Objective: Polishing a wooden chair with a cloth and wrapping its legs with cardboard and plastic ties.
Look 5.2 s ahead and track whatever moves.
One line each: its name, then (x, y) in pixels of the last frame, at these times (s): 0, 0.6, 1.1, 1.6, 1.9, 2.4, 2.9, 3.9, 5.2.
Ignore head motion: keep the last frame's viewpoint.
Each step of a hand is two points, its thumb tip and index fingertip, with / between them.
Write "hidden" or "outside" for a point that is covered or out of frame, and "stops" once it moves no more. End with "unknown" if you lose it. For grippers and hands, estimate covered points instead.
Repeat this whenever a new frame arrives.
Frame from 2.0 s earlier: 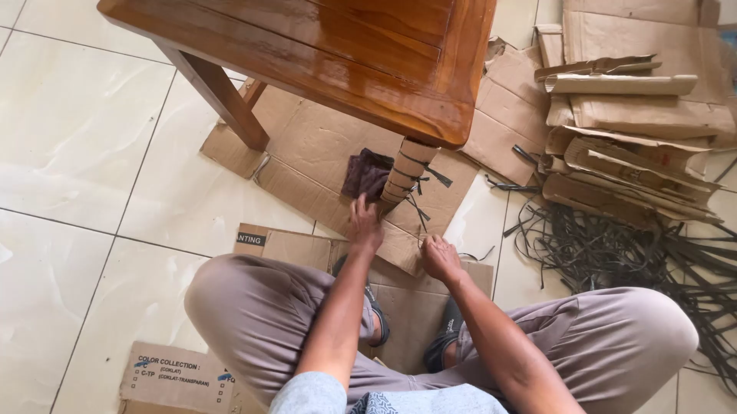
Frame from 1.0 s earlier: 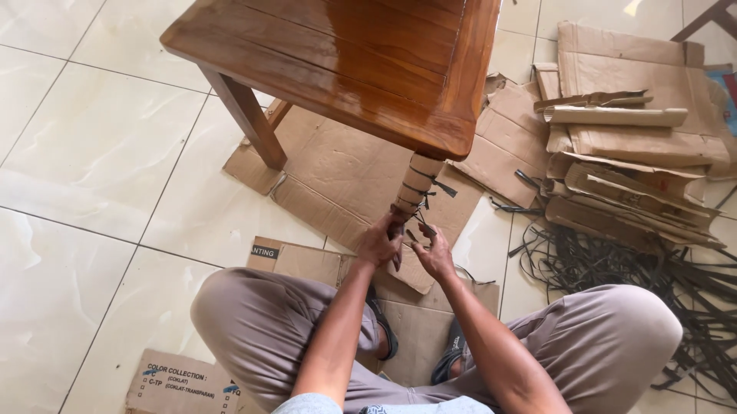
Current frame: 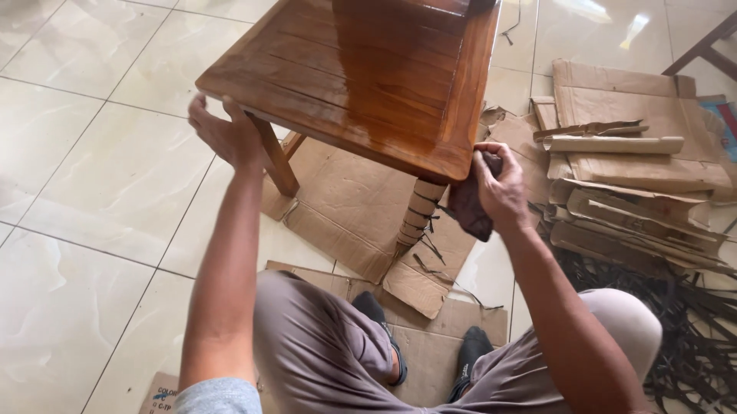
dark brown cloth: (470, 205) (443, 222) (449, 199) (494, 173) (505, 169) (548, 79) (474, 106) (445, 102) (435, 88)
wooden chair: (374, 75) (386, 67) (379, 50) (358, 72) (352, 91) (355, 94) (342, 95) (352, 91) (350, 98)
left hand: (228, 97)/(204, 93) (249, 69)/(233, 81) (233, 57)/(223, 81) (234, 138)/(221, 162) (248, 179)/(236, 208) (294, 160)/(261, 137) (303, 160)/(279, 145) (294, 187)/(271, 166) (311, 192)/(289, 164)
right hand: (467, 153)/(469, 145) (463, 162)/(469, 148) (473, 140)/(474, 126) (491, 113)/(485, 108) (504, 111)/(498, 114) (528, 67)/(550, 43) (421, 121)/(436, 84) (412, 141)/(423, 94) (412, 108)/(433, 77)

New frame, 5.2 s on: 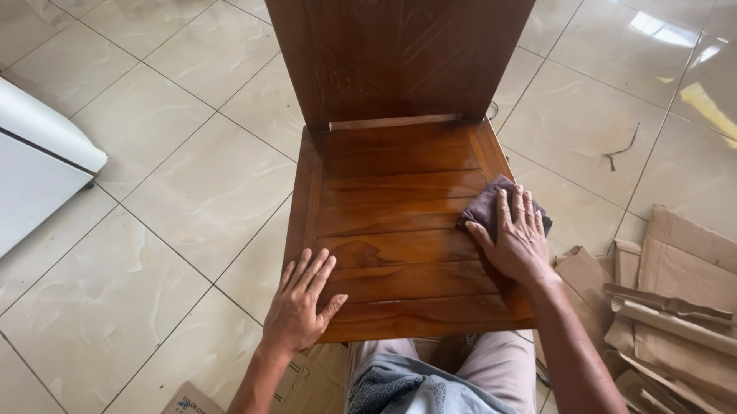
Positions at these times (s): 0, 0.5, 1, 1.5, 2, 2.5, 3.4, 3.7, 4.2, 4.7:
dark brown cloth: (503, 208) (343, 227) (403, 177) (381, 166) (340, 162) (470, 149) (492, 158) (491, 170) (471, 148) (398, 144)
left hand: (345, 296)/(334, 257) (344, 284)/(314, 242) (358, 251)/(343, 218) (345, 228)/(324, 199) (350, 228)/(325, 198) (404, 190)/(387, 162) (414, 191)/(397, 161) (415, 190)/(398, 160) (415, 190)/(398, 160) (387, 156)/(372, 135)
right hand: (471, 226)/(505, 194) (326, 274)/(324, 225) (379, 207)/(382, 168) (359, 195)/(361, 160) (322, 192)/(315, 160) (442, 167)/(453, 139) (466, 173)/(480, 146) (464, 188)/(474, 159) (443, 167)/(455, 139) (373, 173)/(373, 140)

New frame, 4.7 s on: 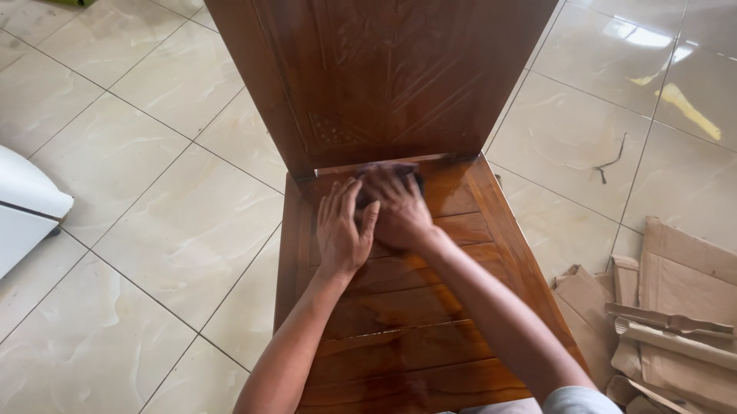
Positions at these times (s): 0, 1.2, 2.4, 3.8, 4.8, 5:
dark brown cloth: (389, 183) (501, 255) (429, 141) (334, 141) (438, 133) (474, 104)
wooden chair: (409, 270) (395, 266) (406, 266) stops
left hand: (380, 204)/(361, 179) (403, 245)/(392, 205) (389, 201)/(375, 177) (377, 190)/(365, 179) (378, 195)/(356, 174) (377, 187)/(352, 153)
right hand: (364, 214)/(362, 180) (465, 277)/(476, 239) (413, 169)/(399, 156) (330, 169)/(309, 154) (418, 163)/(412, 139) (438, 140)/(458, 101)

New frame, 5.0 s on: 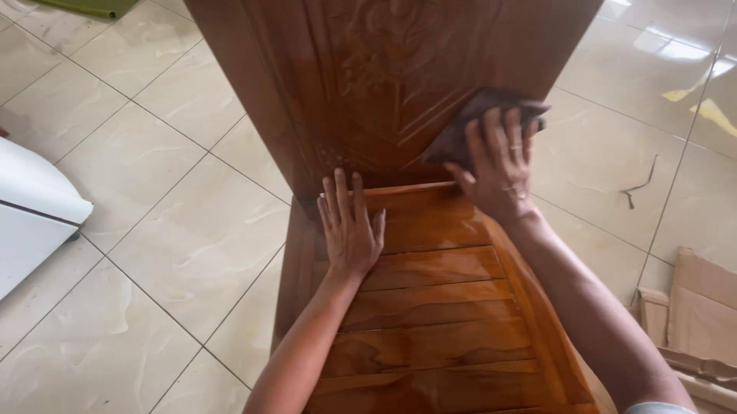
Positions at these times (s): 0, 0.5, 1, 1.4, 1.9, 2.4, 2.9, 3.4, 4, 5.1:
dark brown cloth: (486, 127) (477, 129) (495, 89) (491, 99) (525, 34) outside outside outside outside outside
wooden chair: (415, 290) (413, 285) (416, 286) (404, 300) (430, 286) (429, 252) (417, 234) (412, 243) (395, 250) (396, 263)
left hand: (383, 208)/(358, 174) (385, 206)/(355, 168) (382, 212)/(358, 176) (378, 225)/(362, 191) (390, 122)/(374, 78) outside outside outside outside (211, 3)/outside
right hand: (447, 162)/(469, 123) (446, 162)/(452, 128) (455, 131)/(470, 86) (450, 139)/(465, 93) (467, 95)/(501, 25) outside outside outside outside (307, 37)/(255, 0)

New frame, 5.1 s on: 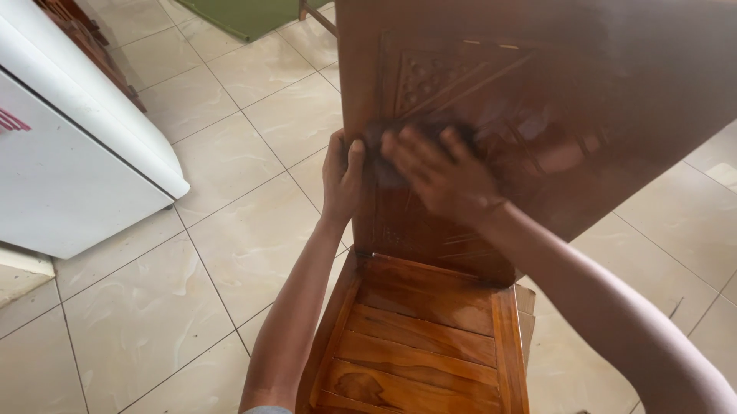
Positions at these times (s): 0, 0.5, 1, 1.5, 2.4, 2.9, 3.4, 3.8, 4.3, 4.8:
dark brown cloth: (417, 147) (484, 183) (607, 156) (606, 135) (402, 150) (453, 178) (559, 175) (522, 214) (473, 213) (423, 202)
left hand: (361, 143)/(362, 130) (365, 140)/(350, 133) (370, 145)/(355, 143) (373, 143)/(358, 134) (333, 168)/(360, 155) (371, 180)/(360, 163) (383, 186)/(356, 171) (378, 184)/(353, 170) (374, 187)/(355, 171) (353, 184)/(369, 169)
right hand: (411, 171)/(387, 148) (474, 204)/(455, 184) (549, 174)/(575, 142) (537, 160)/(574, 124) (388, 169)/(366, 145) (444, 202)/(421, 178) (516, 204)/(525, 172) (493, 233)/(494, 208) (462, 232)/(444, 213) (415, 218)/(395, 200)

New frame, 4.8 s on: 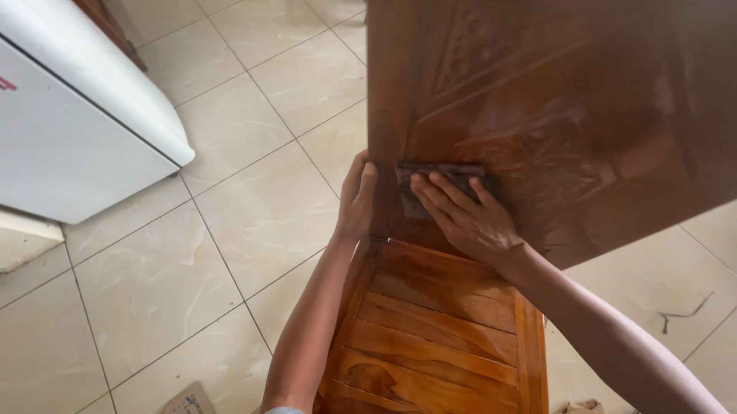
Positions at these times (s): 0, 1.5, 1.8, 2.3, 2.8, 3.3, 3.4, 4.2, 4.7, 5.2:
dark brown cloth: (443, 189) (548, 242) (547, 212) (496, 174) (389, 206) (472, 247) (491, 254) (533, 349) (436, 275) (436, 295)
left hand: (367, 166)/(385, 149) (374, 198)/(372, 196) (382, 227)/(365, 203) (381, 226)/(374, 205) (357, 218)/(362, 202) (378, 219)/(370, 203) (381, 220)/(371, 203) (384, 331)/(382, 288) (375, 332)/(368, 290) (376, 337)/(375, 300)
right hand: (433, 205)/(412, 184) (518, 251)/(523, 230) (504, 223)/(525, 196) (474, 183)/(482, 151) (389, 229)/(374, 211) (454, 260)/(463, 235) (469, 268)/(481, 241) (498, 358)/(524, 326) (403, 288)/(427, 257) (414, 311)/(422, 281)

